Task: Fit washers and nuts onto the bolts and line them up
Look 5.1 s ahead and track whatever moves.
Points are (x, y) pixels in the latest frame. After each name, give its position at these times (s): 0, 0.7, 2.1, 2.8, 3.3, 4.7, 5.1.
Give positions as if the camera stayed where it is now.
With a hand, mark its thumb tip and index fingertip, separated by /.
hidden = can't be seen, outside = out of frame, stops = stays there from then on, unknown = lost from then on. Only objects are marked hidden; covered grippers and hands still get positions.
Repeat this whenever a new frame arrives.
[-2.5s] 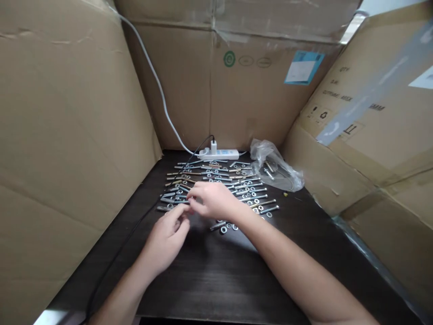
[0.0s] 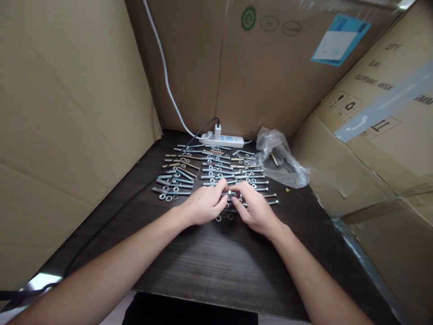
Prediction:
right hand: (234, 199)/(227, 193) (233, 201)/(227, 197) (285, 264)/(260, 267) (232, 202)/(229, 197) (230, 200)/(228, 199) (234, 201)/(231, 195) (233, 198)/(230, 200)

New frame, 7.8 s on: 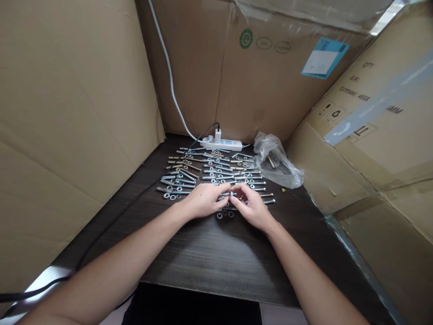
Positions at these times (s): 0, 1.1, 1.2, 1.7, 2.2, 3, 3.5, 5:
right hand: (232, 198)/(230, 193) (231, 196)/(231, 199) (231, 195)/(231, 202) (233, 195)/(230, 196) (232, 198)/(232, 193) (232, 197)/(232, 198) (232, 198)/(232, 198) (233, 195)/(232, 202)

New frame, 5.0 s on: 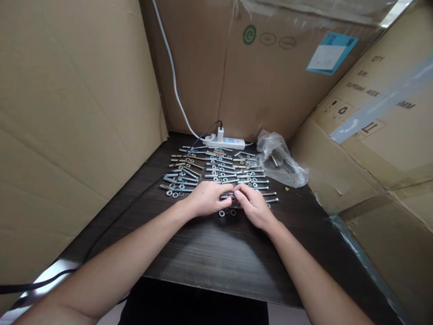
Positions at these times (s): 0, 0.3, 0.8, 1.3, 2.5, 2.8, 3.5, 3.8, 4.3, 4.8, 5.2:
silver hex nut: (235, 191) (234, 193) (235, 191) (235, 190) (234, 191) (235, 192) (243, 219) (240, 220) stops
left hand: (231, 198)/(231, 198) (231, 198)/(230, 198) (231, 198)/(229, 199) (230, 198)/(230, 198) (231, 196)/(232, 194) (231, 196)/(233, 193) (229, 191)/(228, 190) (231, 194)/(229, 191) (235, 205)/(236, 200) (234, 202)/(233, 196) (228, 194)/(229, 189)
right hand: (235, 193)/(234, 200) (234, 195)/(235, 200) (234, 193)/(235, 201) (235, 191)/(235, 201) (235, 196)/(233, 190) (237, 197)/(233, 190) (250, 221)/(245, 220) (244, 224)/(240, 223) (238, 202)/(236, 203) (241, 200)/(240, 202) (243, 219)/(242, 219)

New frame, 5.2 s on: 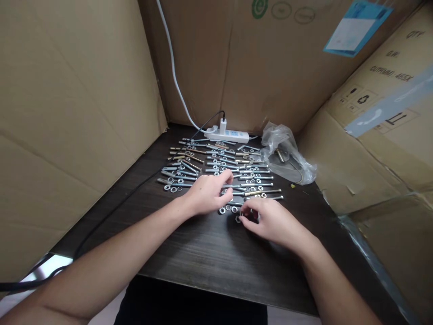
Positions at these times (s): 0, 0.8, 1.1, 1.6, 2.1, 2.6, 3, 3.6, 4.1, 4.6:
silver expansion bolt: (231, 187) (230, 178) (233, 182) (248, 199) (247, 196) (250, 190) (238, 209) (230, 212) (237, 210) (237, 210)
silver bolt sleeve: hidden hidden (241, 178) (255, 200) (249, 199) (244, 197) (222, 221) (218, 213) stops
left hand: (229, 190)/(230, 185) (230, 183)/(230, 179) (237, 184)/(238, 183) (249, 204)/(254, 200) (247, 199)/(251, 196) (239, 196)/(239, 194) (214, 220)/(214, 221) (216, 216)/(213, 215) (208, 199)/(208, 202) (203, 197)/(205, 202)
right hand: (245, 218)/(243, 217) (244, 208)/(240, 205) (238, 205)/(234, 200) (232, 204)/(232, 205) (232, 204)/(233, 206) (251, 192)/(248, 190) (249, 210)/(247, 210) (248, 213)/(244, 212) (257, 197)/(247, 196) (278, 182)/(268, 183)

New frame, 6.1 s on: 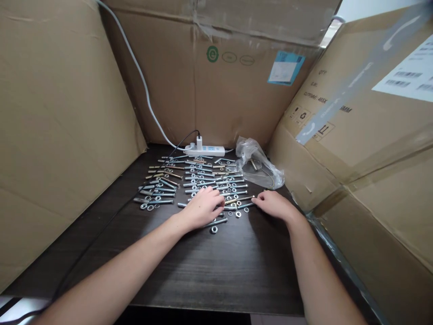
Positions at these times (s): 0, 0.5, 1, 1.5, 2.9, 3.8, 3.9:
silver bolt with sleeve: (239, 207) (238, 206) (237, 206) (238, 207) (230, 192) (224, 200) (227, 203)
left hand: (224, 208)/(222, 209) (225, 209)/(223, 209) (227, 208)/(223, 208) (227, 208)/(227, 211) (223, 206)/(240, 192) (228, 202)/(229, 198) (229, 205)/(232, 202)
right hand: (253, 199)/(261, 209) (254, 199)/(257, 208) (252, 200)/(256, 209) (251, 200)/(256, 210) (242, 188)/(249, 206) (225, 206)/(231, 214) (226, 207)/(228, 213)

